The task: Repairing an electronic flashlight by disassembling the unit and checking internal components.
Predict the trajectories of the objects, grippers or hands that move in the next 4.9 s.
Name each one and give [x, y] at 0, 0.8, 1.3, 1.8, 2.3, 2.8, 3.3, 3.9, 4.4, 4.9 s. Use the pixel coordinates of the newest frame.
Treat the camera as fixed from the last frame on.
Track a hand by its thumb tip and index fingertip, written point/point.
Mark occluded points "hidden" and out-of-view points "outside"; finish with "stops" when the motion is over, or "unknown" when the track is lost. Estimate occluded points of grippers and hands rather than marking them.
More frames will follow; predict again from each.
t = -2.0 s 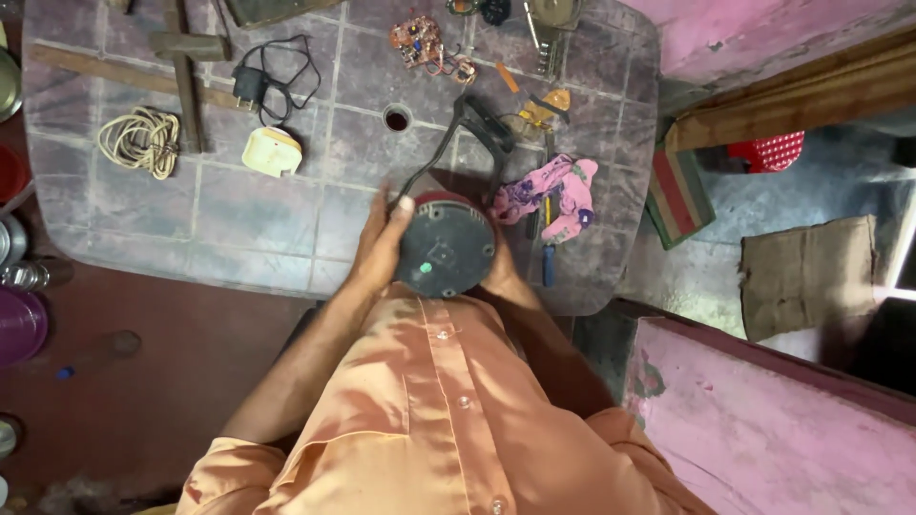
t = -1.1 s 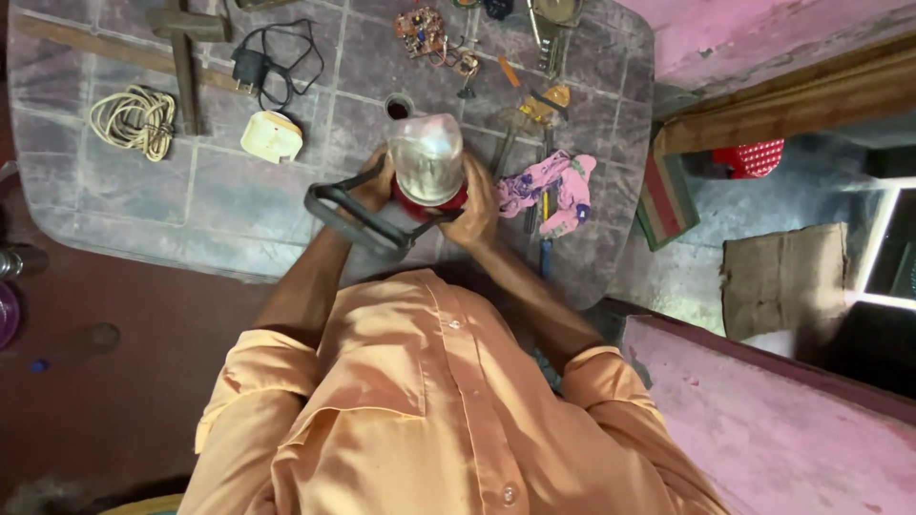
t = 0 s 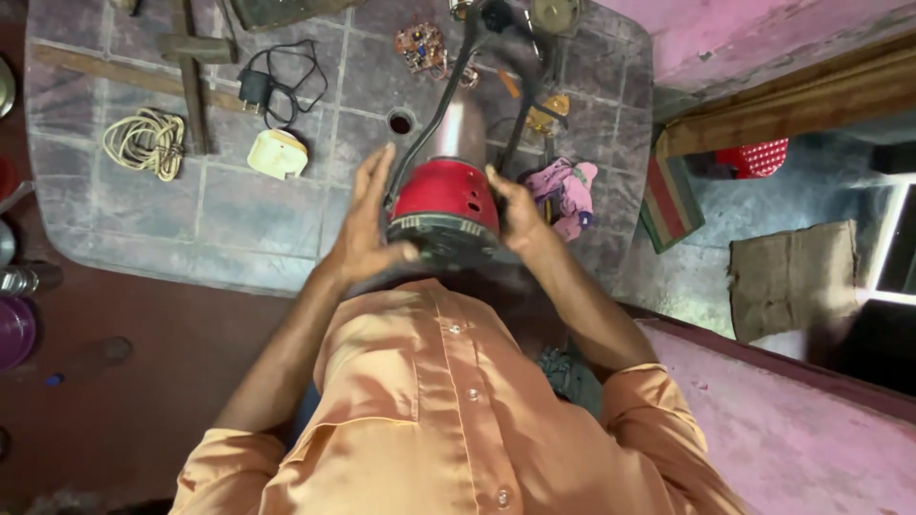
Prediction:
red and black lantern flashlight: [445, 193] [453, 218] [450, 208] [436, 205] [427, 205] [426, 205] [424, 209] [423, 205] [404, 175] [401, 174]
green-handled screwdriver: hidden hidden [549, 185] [455, 176] hidden hidden hidden hidden hidden hidden
left hand: [423, 251]/[385, 146] [439, 204]/[436, 167] [434, 196]/[427, 161] [422, 191]/[413, 157] [424, 192]/[415, 157] [419, 183]/[410, 148] [411, 175]/[411, 144] [410, 174]/[406, 143] [406, 170]/[399, 134] [403, 173]/[402, 128]
right hand: [492, 163]/[467, 169] [465, 191]/[440, 192] [549, 183]/[545, 155] [475, 194]/[469, 187] [443, 198]/[436, 182] [431, 177]/[434, 170] [429, 185]/[438, 176] [406, 160]/[416, 150] [407, 161]/[397, 147] [423, 181]/[425, 168]

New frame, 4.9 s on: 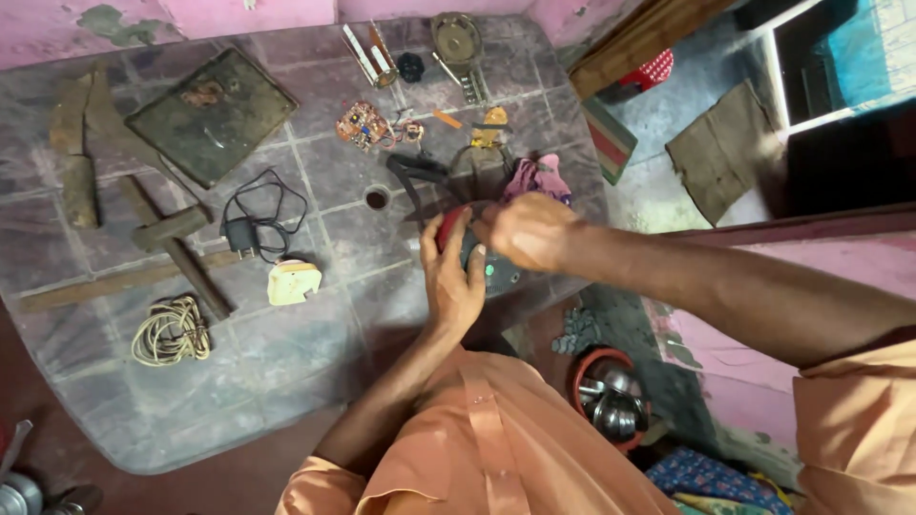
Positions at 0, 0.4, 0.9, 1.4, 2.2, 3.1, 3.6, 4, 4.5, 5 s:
red and black lantern flashlight: [479, 250] [483, 247] [481, 247] [479, 246] [490, 247] [496, 240] [495, 240] [496, 240] [496, 243] [492, 247]
left hand: [480, 249]/[464, 212] [486, 248]/[471, 211] [487, 247]/[471, 210] [486, 248]/[472, 211] [498, 257]/[489, 217] [510, 264]/[491, 217] [510, 273]/[489, 221] [512, 279]/[492, 225] stops
right hand: [500, 247]/[493, 235] [508, 231]/[489, 211] [490, 229]/[484, 222] [502, 247]/[491, 227] [516, 253]/[510, 231] [526, 256]/[524, 239] [516, 237]/[511, 236] [530, 255]/[514, 235] [513, 234]/[505, 230] [521, 262]/[513, 240]

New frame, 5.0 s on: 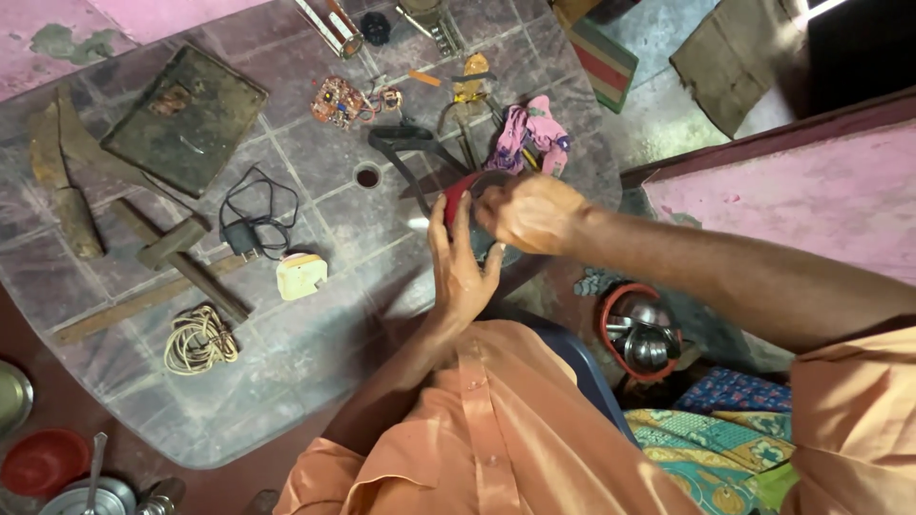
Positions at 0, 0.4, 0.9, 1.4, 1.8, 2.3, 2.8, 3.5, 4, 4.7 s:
red and black lantern flashlight: [471, 213] [482, 213] [519, 231] [504, 231] [505, 232] [502, 232] [498, 236] stops
green-handled screwdriver: hidden hidden [572, 163] [588, 171] [567, 195] [535, 204] [516, 214] [508, 221] [505, 226] [504, 218]
left hand: [501, 247]/[463, 195] [503, 242]/[465, 195] [507, 219]/[480, 193] [493, 216]/[463, 195] [493, 215]/[462, 197] [494, 214]/[462, 195] [495, 213]/[464, 195] [489, 215]/[461, 195] stops
right hand: [503, 224]/[492, 202] [494, 202]/[490, 195] [575, 181]/[563, 163] [593, 174]/[607, 144] [576, 194]/[605, 160] [544, 202]/[560, 181] [519, 211]/[528, 205] [509, 238]/[518, 227] [511, 236]/[508, 234] [495, 225]/[509, 205]

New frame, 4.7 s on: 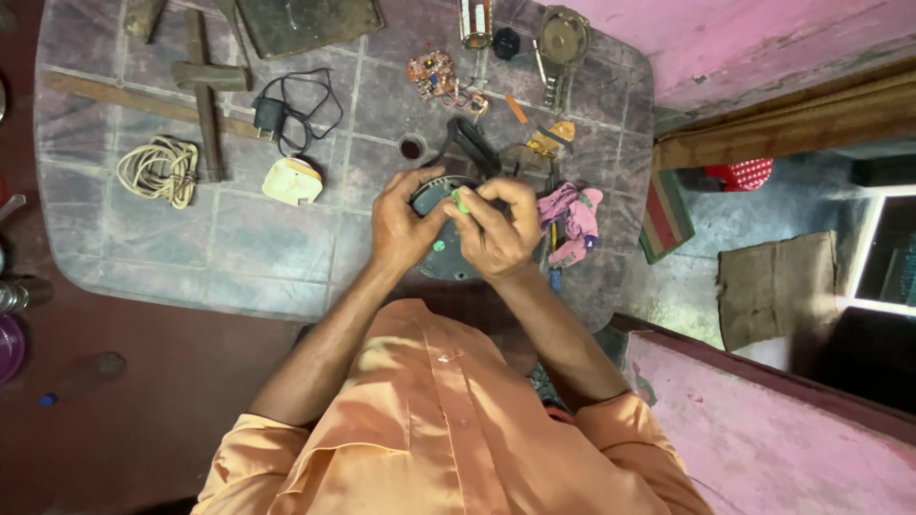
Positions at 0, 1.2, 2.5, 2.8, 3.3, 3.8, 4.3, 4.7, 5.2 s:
green-handled screwdriver: [458, 199] [448, 189] [443, 210] [448, 223] [450, 211] [466, 201] [464, 199] [460, 197] [479, 193]
right hand: [448, 201]/[468, 188] [451, 198]/[450, 180] [430, 218]/[439, 211] [432, 221]/[449, 209] [434, 210]/[452, 203] [450, 191]/[473, 194] [456, 192]/[468, 174] [455, 200]/[458, 181] [464, 190]/[476, 176]

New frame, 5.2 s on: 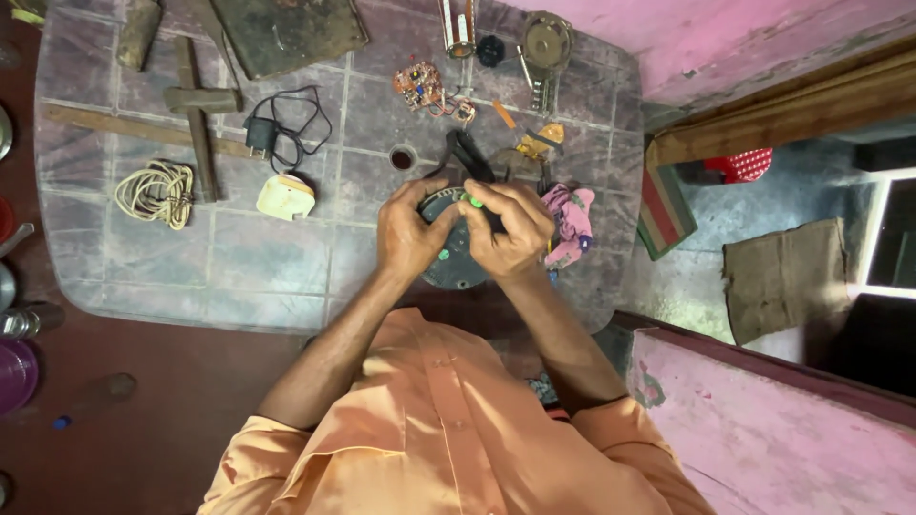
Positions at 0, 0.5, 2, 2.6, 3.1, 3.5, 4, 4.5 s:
green-handled screwdriver: [474, 200] hidden hidden hidden hidden hidden hidden [557, 234]
left hand: [459, 209]/[442, 181] [453, 214]/[446, 184] [447, 229]/[448, 187] [449, 229]/[453, 186] [447, 219]/[449, 180] [447, 220]/[450, 180] [449, 219]/[447, 178] [438, 205]/[439, 169]
right hand: [460, 198]/[471, 184] [465, 213]/[467, 208] [477, 221]/[476, 207] [491, 233]/[486, 235] [471, 204]/[462, 200] [470, 227]/[463, 210] [462, 217]/[470, 218] [550, 252]/[526, 215]

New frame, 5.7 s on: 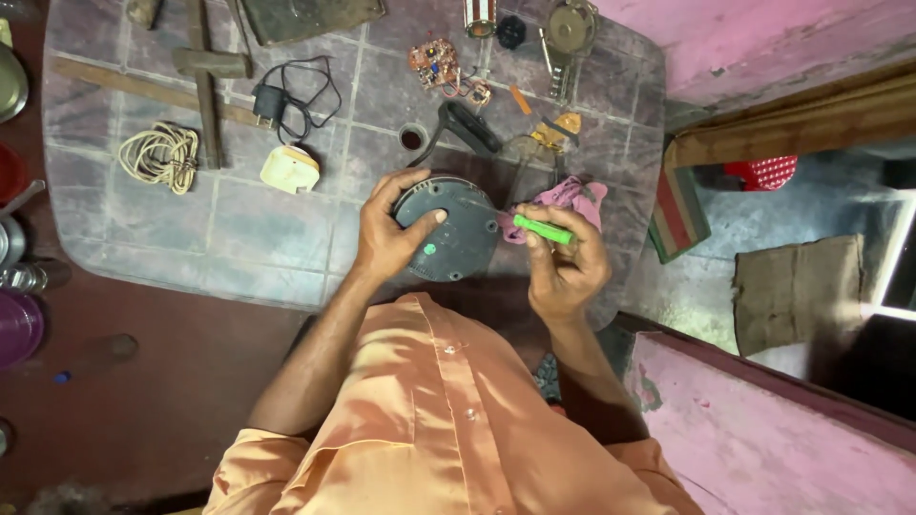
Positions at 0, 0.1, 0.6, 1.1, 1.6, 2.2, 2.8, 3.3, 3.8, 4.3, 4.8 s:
green-handled screwdriver: [522, 222] [522, 223] [496, 222] [485, 221] [463, 218] [456, 220] [452, 206] [458, 192] [436, 191] [444, 194] [430, 189]
right hand: [533, 231]/[552, 208] [531, 232]/[557, 206] [508, 233]/[528, 220] [487, 231]/[507, 217] [455, 219]/[472, 208] [448, 216]/[455, 203] [442, 204]/[455, 189] [435, 191]/[462, 183] [437, 204]/[435, 170] [420, 190]/[445, 166] [428, 192]/[429, 169]

